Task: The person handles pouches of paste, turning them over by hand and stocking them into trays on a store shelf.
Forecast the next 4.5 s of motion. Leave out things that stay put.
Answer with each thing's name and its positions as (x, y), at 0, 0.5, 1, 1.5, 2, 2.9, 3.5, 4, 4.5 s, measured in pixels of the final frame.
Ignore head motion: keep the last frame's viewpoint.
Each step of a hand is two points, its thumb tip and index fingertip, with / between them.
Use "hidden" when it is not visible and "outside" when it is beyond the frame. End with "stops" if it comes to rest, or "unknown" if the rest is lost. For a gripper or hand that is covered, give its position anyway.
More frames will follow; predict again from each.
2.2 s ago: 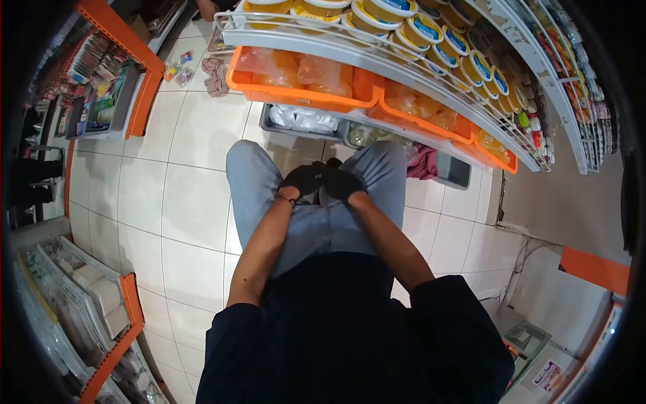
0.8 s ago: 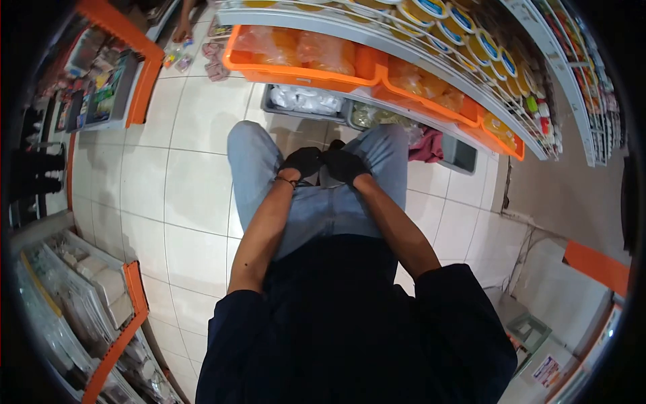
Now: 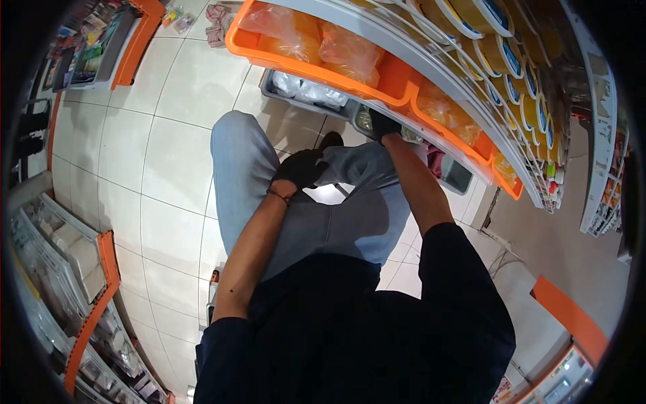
clear bag of pale paste: hidden hidden (371, 122) (371, 123) (348, 134) (313, 152) (312, 151) (310, 162) (317, 156)
left hand: (328, 165)/(320, 156) (327, 167)/(320, 158) (327, 169)/(320, 160) (328, 168)/(322, 158) (340, 174)/(328, 132) (326, 149)/(312, 122) (326, 148)/(314, 122) (321, 143)/(308, 119) (327, 144)/(314, 119)
right hand: (371, 104)/(372, 102) (378, 110)/(381, 107) (382, 116)/(386, 110) (374, 120)/(377, 118) (351, 136)/(352, 136) outside (249, 372)/(254, 354) (269, 365)/(275, 346) (259, 352)/(267, 332)

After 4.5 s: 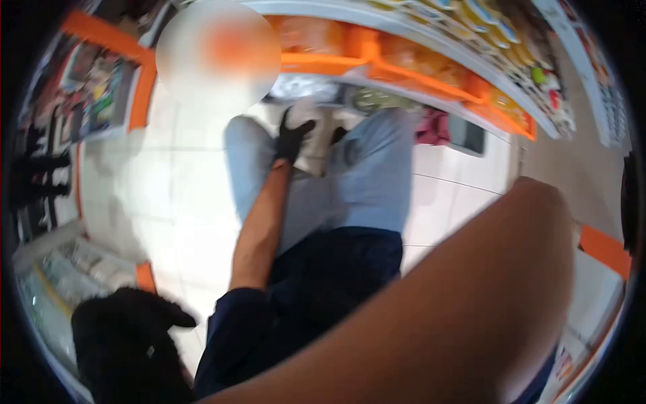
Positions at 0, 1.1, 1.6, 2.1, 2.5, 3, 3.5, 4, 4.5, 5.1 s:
clear bag of pale paste: (313, 136) (304, 144) (310, 136) (317, 130) (327, 130) (366, 99) (354, 99) (349, 95) (364, 102) hidden
left hand: (318, 122)/(302, 105) (296, 115)/(302, 110) (295, 127)/(303, 120) (316, 127)/(309, 114) (327, 141)/(318, 117) (333, 147)/(325, 123) (330, 143)/(322, 130) (329, 145)/(321, 132) (329, 146)/(321, 135) (328, 151)/(323, 139)
right hand: (245, 298)/(255, 278) (282, 119)/(294, 113) (313, 137)/(316, 116) (329, 121)/(324, 117) (315, 126)/(315, 119) (353, 108)/(361, 97) (350, 107)/(350, 84) (341, 103)/(352, 89) (364, 89)/(374, 85) (445, 114)/(449, 107)

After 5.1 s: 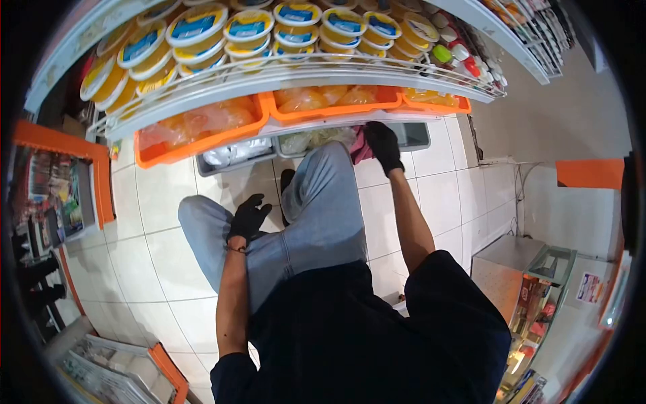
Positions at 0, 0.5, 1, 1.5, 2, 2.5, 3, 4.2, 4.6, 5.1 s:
small pouch of yellow paste: hidden hidden hidden (415, 99) (260, 197) stops
left hand: (271, 208)/(263, 197) (272, 207)/(263, 197) (269, 208)/(262, 197) (268, 206)/(262, 196) (250, 192)/(258, 189) (246, 195)/(244, 184) (244, 190)/(248, 190) (250, 191)/(251, 192) stops
right hand: (366, 132)/(368, 123) (414, 83)/(426, 74) (404, 87)/(411, 78) (410, 104)/(419, 90) (260, 188)/(261, 176) (260, 194)/(257, 179) (261, 201)/(256, 185) (261, 188)/(259, 184) (257, 192)/(255, 187) (257, 194)/(253, 185)

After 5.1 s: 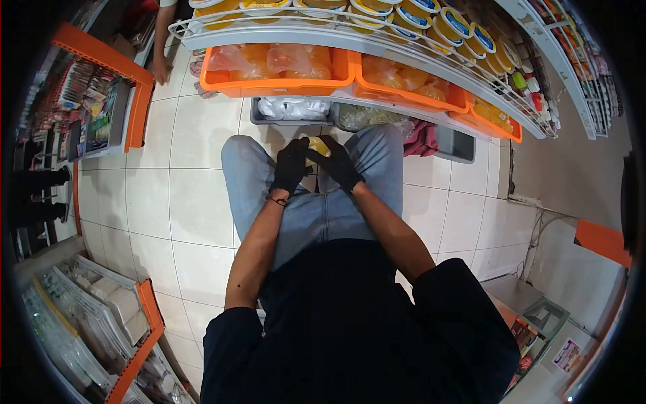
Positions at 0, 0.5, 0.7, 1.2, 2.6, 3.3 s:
right hand: (315, 150)/(313, 140) (314, 152)/(314, 144) (312, 154)/(312, 140) (321, 149)/(322, 142) (469, 109)/(485, 100) (384, 106)/(398, 81)

